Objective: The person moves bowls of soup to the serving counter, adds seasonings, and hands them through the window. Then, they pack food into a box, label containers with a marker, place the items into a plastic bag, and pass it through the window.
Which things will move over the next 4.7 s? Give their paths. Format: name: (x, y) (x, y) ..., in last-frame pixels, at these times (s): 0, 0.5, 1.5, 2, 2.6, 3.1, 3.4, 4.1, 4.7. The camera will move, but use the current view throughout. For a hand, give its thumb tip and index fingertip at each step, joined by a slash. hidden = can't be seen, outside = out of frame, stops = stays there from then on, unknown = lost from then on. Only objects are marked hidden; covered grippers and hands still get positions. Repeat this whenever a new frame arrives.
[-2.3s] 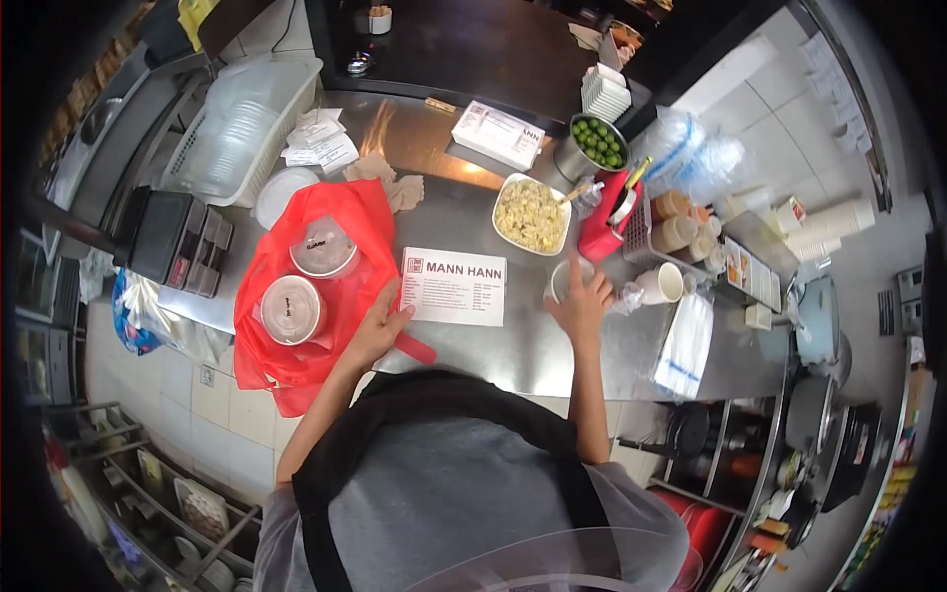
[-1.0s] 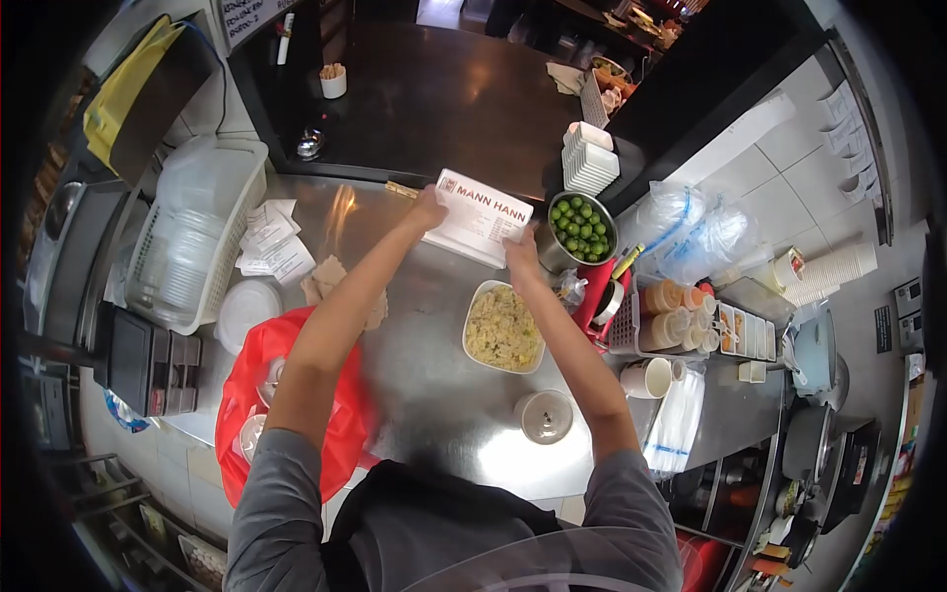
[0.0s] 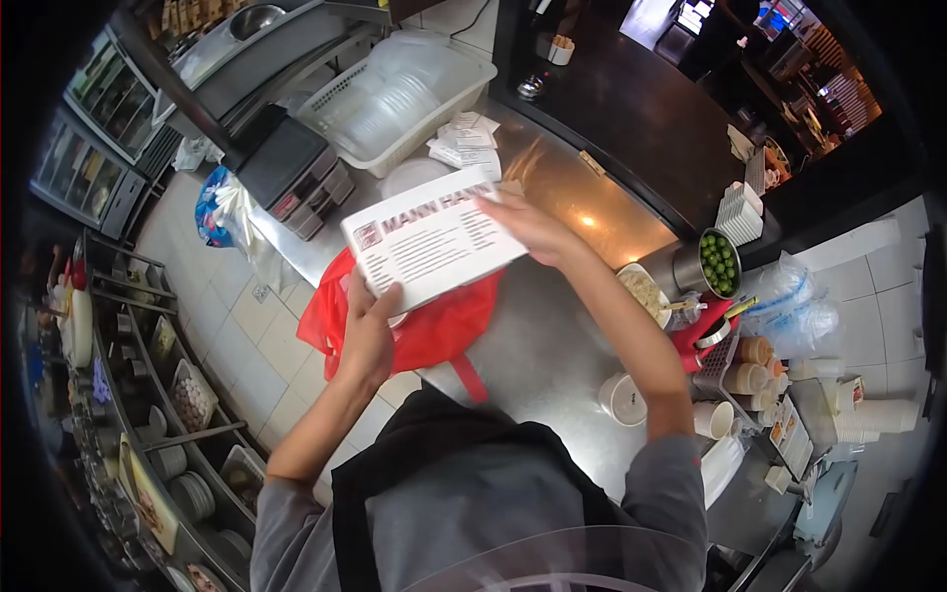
white MANN HANN takeout box: (434, 237) (400, 262) (460, 310) (423, 315) (425, 305) (427, 308) (433, 306) (439, 305) hidden
white MANN HANN takeout box: (444, 275) (407, 306) hidden hidden hidden hidden hidden hidden hidden
yellow marker: (738, 308) (738, 308) (758, 290) (543, 307) (483, 220) (466, 232) (468, 234) (477, 238) (485, 235)
black marker cap: hidden hidden hidden (488, 352) (407, 318) (409, 320) (411, 322) (411, 322) hidden
left hand: (398, 285)/(383, 254) (332, 249)/(330, 239) (470, 320)/(466, 287) (490, 368)/(505, 372) (444, 375)/(394, 314) stops
right hand: (475, 202)/(463, 204) (426, 224)/(417, 223) (765, 286)/(759, 285) (521, 321)/(509, 319) (479, 202)/(462, 216) (412, 255)/(427, 248) (407, 255)/(420, 251) (413, 255)/(428, 257) (419, 250)/(433, 255)

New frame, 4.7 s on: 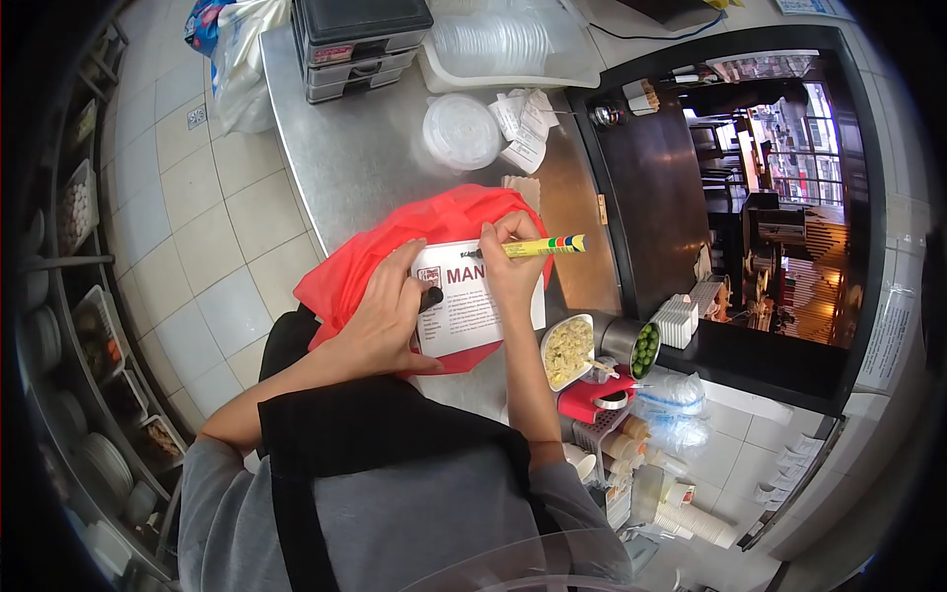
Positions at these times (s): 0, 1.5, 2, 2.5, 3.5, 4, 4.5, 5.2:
white MANN HANN takeout box: hidden (473, 295) (490, 303) stops
red plastic bag: (407, 266) (407, 266) (407, 266) (407, 266) (407, 266) (426, 269) (456, 309) (485, 345)
yellow marker: (536, 246) (539, 244) (522, 286) (561, 357) (641, 393) stops
black marker cap: hidden (430, 297) (479, 326) (588, 435) hidden hidden hidden hidden
small clear condiment bag: hidden hidden (556, 455) (556, 455) (556, 458) (572, 436) hidden hidden
right hand: (483, 227)/(500, 245) (494, 224)/(508, 241) (504, 305)/(524, 315) (657, 422)/(661, 414) (550, 459)/(565, 458) (558, 451)/(577, 444) (453, 342)/(455, 324) (517, 436)/(574, 430)

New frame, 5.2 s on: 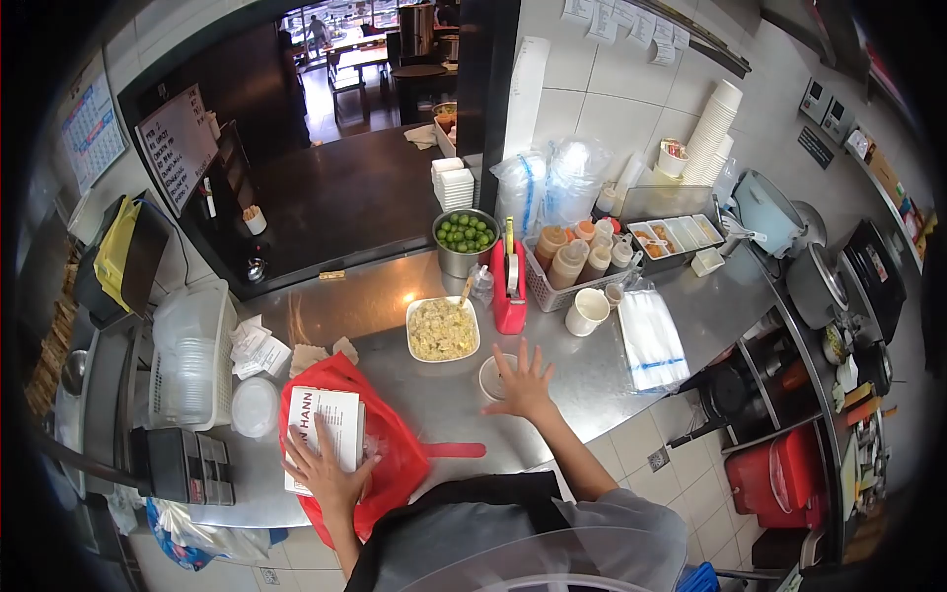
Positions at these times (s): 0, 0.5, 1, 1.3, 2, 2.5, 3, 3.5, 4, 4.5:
red plastic bag: (360, 451) (360, 451) (359, 470) (338, 473) (312, 433) (303, 388) (293, 431) (290, 449) (286, 455) (256, 422)
small lidded paper cup: (500, 377) (484, 379) (293, 435) (297, 430) (297, 430) (297, 430) (297, 430) (290, 440) (288, 448) hidden
paper order slip: (579, 9) (579, 9) (579, 9) (579, 9) (579, 9) (579, 9) outside (296, 404) (299, 425) hidden
left hand: (372, 463)/(314, 420) (295, 493)/(251, 491) (330, 531)/(333, 529) (286, 534)/(293, 521) (214, 498)/(210, 471) (252, 527)/(182, 477) (298, 463)/(249, 426) (323, 459)/(254, 428) (325, 470)/(247, 440) (199, 355)/(137, 361)
right hand: (488, 412)/(495, 350) (480, 411)/(478, 352) (317, 470)/(264, 417) (316, 366)/(313, 344) (289, 311)/(288, 305) (520, 37)/(542, 17) (445, 38)/(452, 15) (349, 420)/(351, 415) (343, 436)/(335, 431) (142, 345)/(95, 282)

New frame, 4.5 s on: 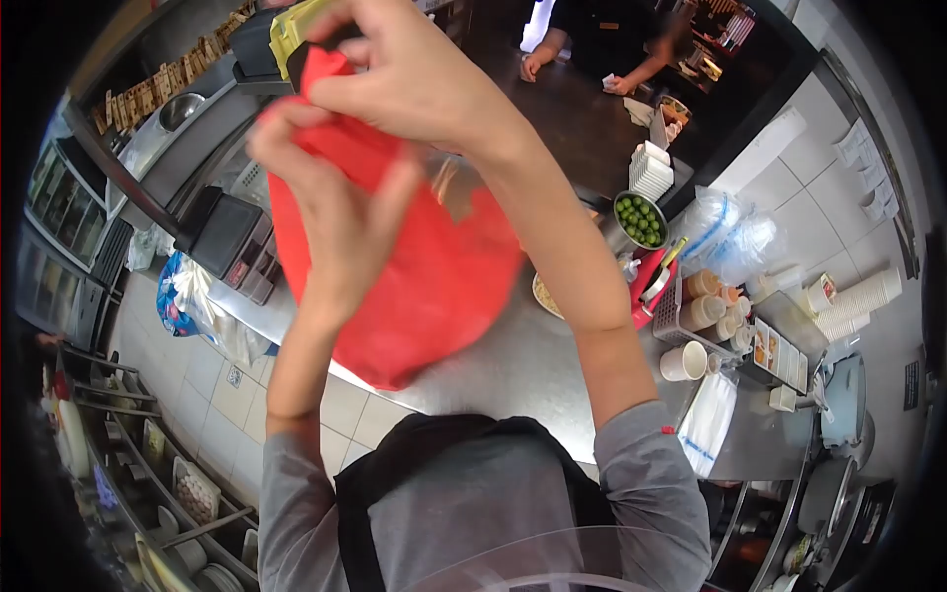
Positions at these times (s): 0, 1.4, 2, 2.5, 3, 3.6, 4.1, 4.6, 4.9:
red plastic bag: (397, 259) (565, 75) (616, 83) hidden hidden hidden hidden hidden hidden
left hand: (400, 150)/(318, 103) (332, 207)/(330, 207) (480, 226)/(477, 227) (637, 524)/(626, 520) outside outside outside outside outside
right hand: (340, 90)/outside outside (620, 62)/(658, 40) (539, 585)/(542, 584) outside outside outside outside outside

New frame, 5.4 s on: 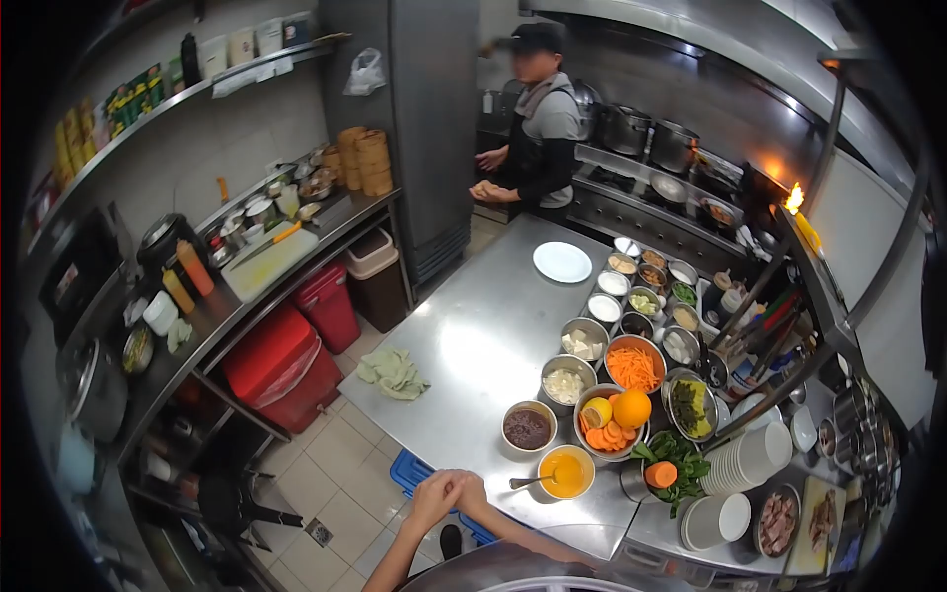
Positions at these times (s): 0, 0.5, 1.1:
left hand: (462, 483)/(453, 487) (453, 569)/(447, 568) (475, 584)/(468, 579)

